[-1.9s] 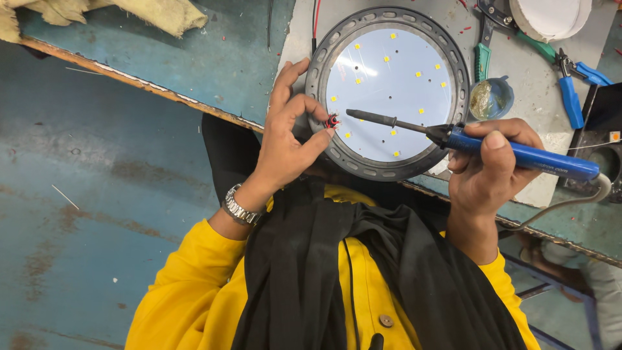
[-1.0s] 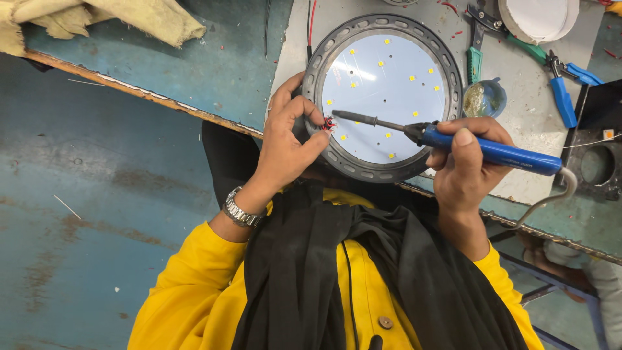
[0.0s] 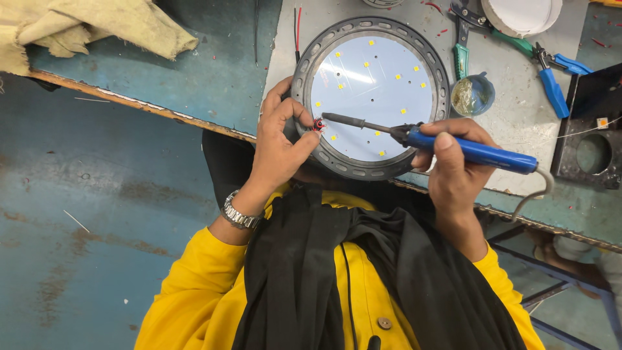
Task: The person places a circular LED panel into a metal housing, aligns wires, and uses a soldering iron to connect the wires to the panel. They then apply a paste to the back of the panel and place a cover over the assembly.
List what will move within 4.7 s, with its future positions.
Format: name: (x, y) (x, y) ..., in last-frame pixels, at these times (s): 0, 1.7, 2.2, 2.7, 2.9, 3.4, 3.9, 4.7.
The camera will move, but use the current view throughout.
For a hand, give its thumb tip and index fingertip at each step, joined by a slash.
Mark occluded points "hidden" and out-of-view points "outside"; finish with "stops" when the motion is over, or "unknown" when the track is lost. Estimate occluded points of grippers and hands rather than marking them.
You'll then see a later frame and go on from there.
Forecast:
blue soldering iron: (432, 141) outside hidden hidden hidden hidden hidden hidden
circular LED panel: (372, 98) (372, 98) (372, 98) (372, 98) (372, 98) (372, 98) (374, 98) (357, 101)
round metal housing: (370, 98) (370, 98) (370, 98) (370, 98) (370, 98) (370, 98) (370, 102) (355, 102)
left hand: (313, 135)/(305, 126) (285, 139)/(280, 131) (301, 196)/(311, 177) (337, 219)/(356, 197) (353, 220)/(374, 197) (368, 183)/(390, 151) (332, 74)/(348, 46) (321, 150)/(309, 97)
right hand: (446, 137)/(434, 136) outside unknown

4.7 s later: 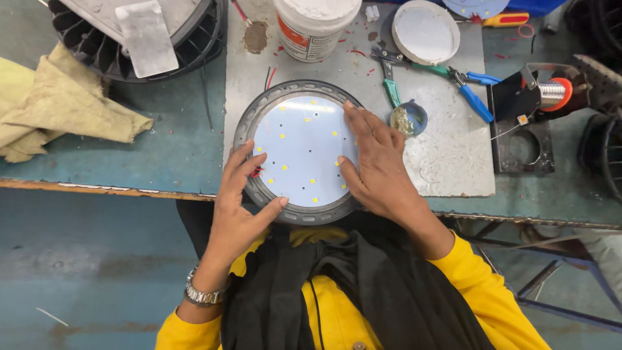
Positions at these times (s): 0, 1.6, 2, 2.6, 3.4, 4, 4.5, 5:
circular LED panel: (307, 151) (203, 132) (207, 135) (216, 120) (219, 103) (243, 63) stops
round metal housing: (306, 153) (294, 167) (294, 167) (294, 167) (294, 167) (306, 168) (319, 149) (324, 147)
flat metal scraper: (147, 39) (224, 115) (243, 87) (275, 38) (378, 137) (373, 115) (412, 92) (448, 101)
left hand: (285, 200)/(264, 156) (226, 155)/(235, 137) (254, 158)/(259, 144) (261, 160)/(263, 142) (265, 144)/(258, 125) (213, 165)/(194, 131) (352, 167)/(323, 111) (278, 175)/(281, 173)
right hand: (344, 163)/(351, 110) (257, 93)/(249, 78) unknown

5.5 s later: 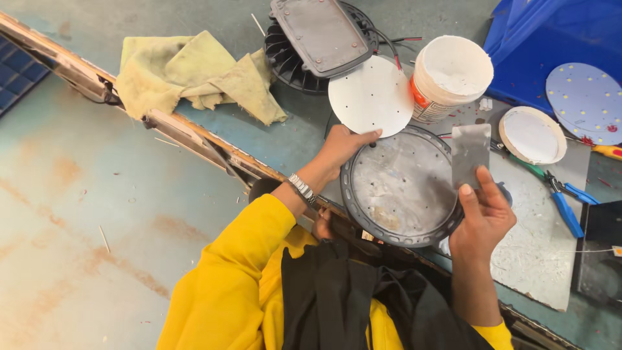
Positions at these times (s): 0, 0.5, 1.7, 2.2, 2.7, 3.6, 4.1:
circular LED panel: (371, 96) (380, 105) (371, 91) (378, 87) (378, 85) (358, 83) (358, 82)
flat metal scraper: (470, 157) (471, 163) (463, 160) (460, 163) (455, 157) (446, 144) (446, 144)
left hand: (378, 133)/(377, 135) (368, 116)/(376, 120) (370, 129)/(367, 117) (373, 118)/(376, 112) (374, 118)/(375, 110) (360, 107)/(363, 98) (363, 113)/(363, 100)
right hand: (462, 189)/(480, 170) (459, 199)/(477, 183) (463, 177)/(474, 166) (459, 177)/(467, 169) unknown

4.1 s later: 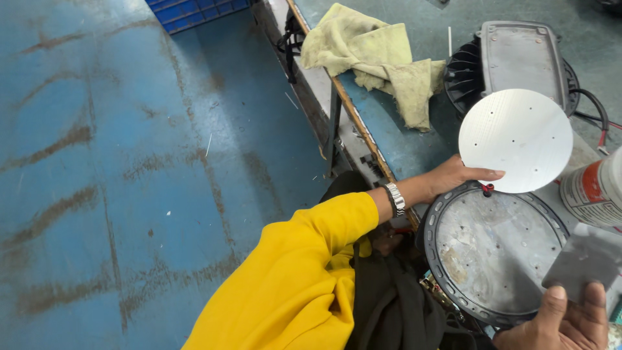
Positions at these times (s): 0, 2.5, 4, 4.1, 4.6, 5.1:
circular LED panel: (515, 141) (515, 141) (507, 144) (509, 145) (536, 157) (534, 158)
flat metal scraper: (585, 262) (572, 271) (557, 282) (554, 279) (614, 301) (597, 300)
right hand: (555, 298)/(585, 292) (542, 303)/(571, 298) (539, 312)/(546, 304) (542, 307)/(545, 302) (587, 322)/(612, 327) (594, 313)/outside

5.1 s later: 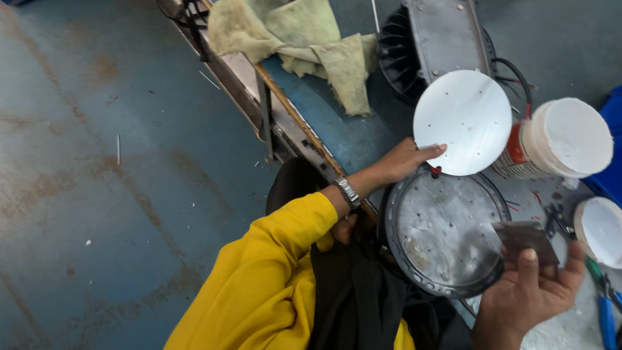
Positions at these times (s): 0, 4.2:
circular LED panel: (463, 122) (436, 131)
left hand: (446, 146)/(449, 148) (428, 159)/(430, 160)
right hand: (524, 255)/(567, 248) outside

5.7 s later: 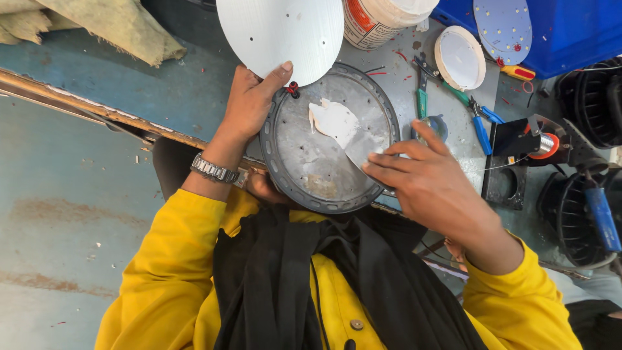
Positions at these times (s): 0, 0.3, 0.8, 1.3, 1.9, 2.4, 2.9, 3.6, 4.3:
flat metal scraper: (365, 152) (380, 160) (353, 101) (337, 128) (350, 77) (321, 91) (329, 150) (351, 107) (352, 126)
left hand: (289, 66)/(293, 59) (290, 68)/(293, 65) (292, 67)/(296, 73) (296, 65)/(299, 71) (296, 64)/(298, 70) (296, 61)/(302, 77) (295, 63)/(298, 78) (286, 67)/(292, 66) (290, 69)/(293, 72)
right hand: (400, 184)/(367, 167) (392, 160)/(378, 148) (359, 101)/(352, 88) (346, 139)/(326, 132) (357, 80)/(354, 68) (325, 112)/(321, 102) (361, 164)/(327, 153) (366, 110)/(349, 103) (388, 127)/(351, 133)

